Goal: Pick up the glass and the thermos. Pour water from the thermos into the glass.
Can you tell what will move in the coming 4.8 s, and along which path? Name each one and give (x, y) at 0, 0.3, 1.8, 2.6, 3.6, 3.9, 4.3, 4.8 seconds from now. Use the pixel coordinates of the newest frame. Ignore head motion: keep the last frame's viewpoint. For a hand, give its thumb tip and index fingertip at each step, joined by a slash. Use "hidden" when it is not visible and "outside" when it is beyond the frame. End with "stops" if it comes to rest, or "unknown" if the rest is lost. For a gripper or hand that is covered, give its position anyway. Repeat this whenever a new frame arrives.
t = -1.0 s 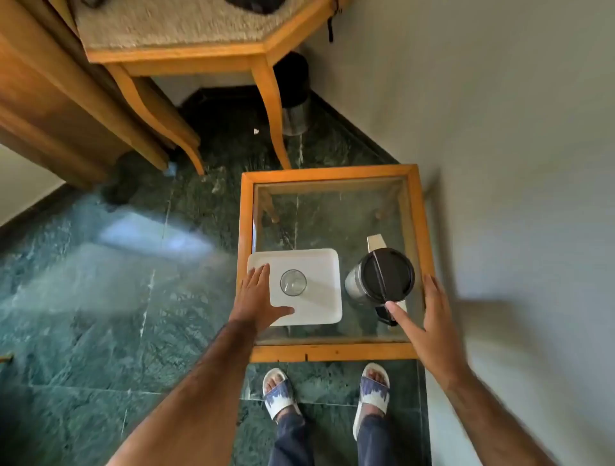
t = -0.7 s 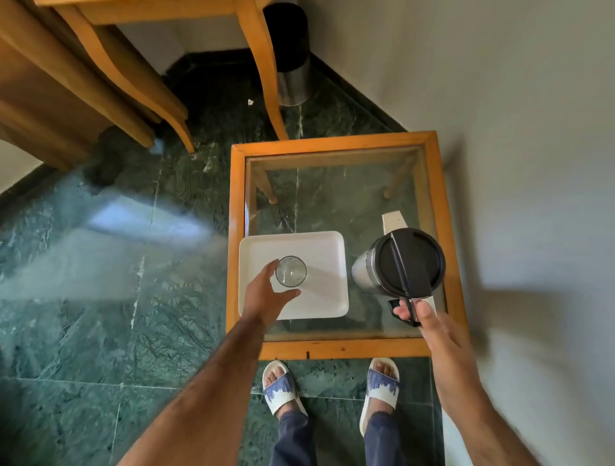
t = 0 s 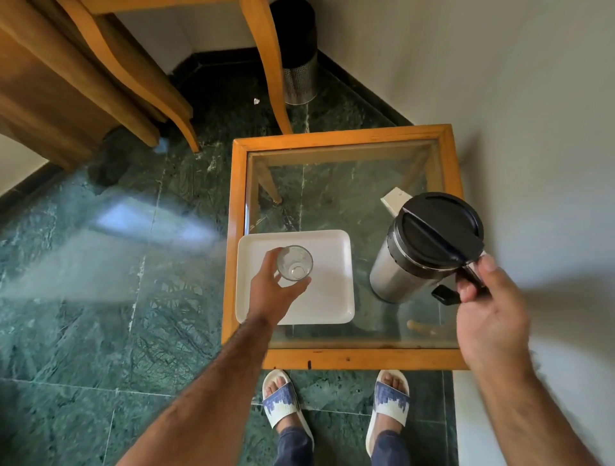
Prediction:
clear drinking glass: (294, 264) (297, 248) hidden hidden hidden hidden hidden hidden
steel thermos with black lid: (423, 250) (426, 231) hidden hidden hidden hidden hidden hidden
left hand: (311, 280)/(289, 251) (315, 269)/(295, 233) (218, 16)/outside unknown
right hand: (479, 262)/(463, 264) (519, 211)/(498, 247) unknown

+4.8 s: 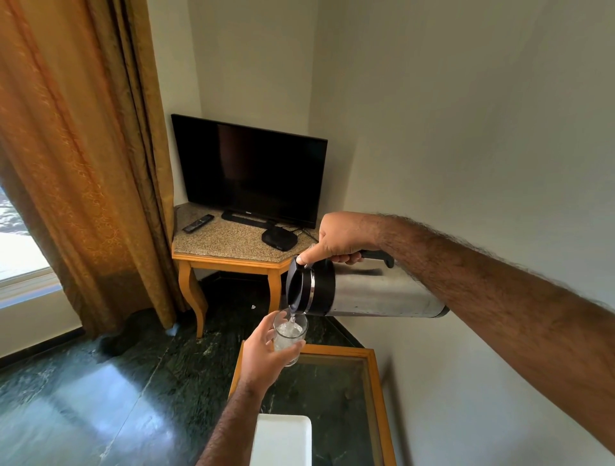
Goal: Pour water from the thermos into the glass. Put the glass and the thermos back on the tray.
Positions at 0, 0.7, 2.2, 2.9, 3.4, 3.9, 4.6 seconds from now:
clear drinking glass: (289, 336) (286, 342) (294, 333) (280, 376) (273, 428) (271, 442) (270, 443)
steel thermos with black lid: (364, 289) (363, 295) (366, 321) (359, 368) (350, 398) (346, 411) (348, 423)
left hand: (304, 343)/(284, 313) (302, 348)/(282, 317) (308, 344)/(292, 314) (293, 389)/(274, 363) (284, 444)/(274, 417) (281, 454)/(269, 431) (280, 455)/(267, 436)
right hand: (298, 260)/(334, 258) (296, 263)/(332, 263) (341, 262)/(370, 288) (394, 367)/(389, 378) (376, 424)/(372, 428) (371, 435)/(363, 437) (372, 448)/(364, 447)

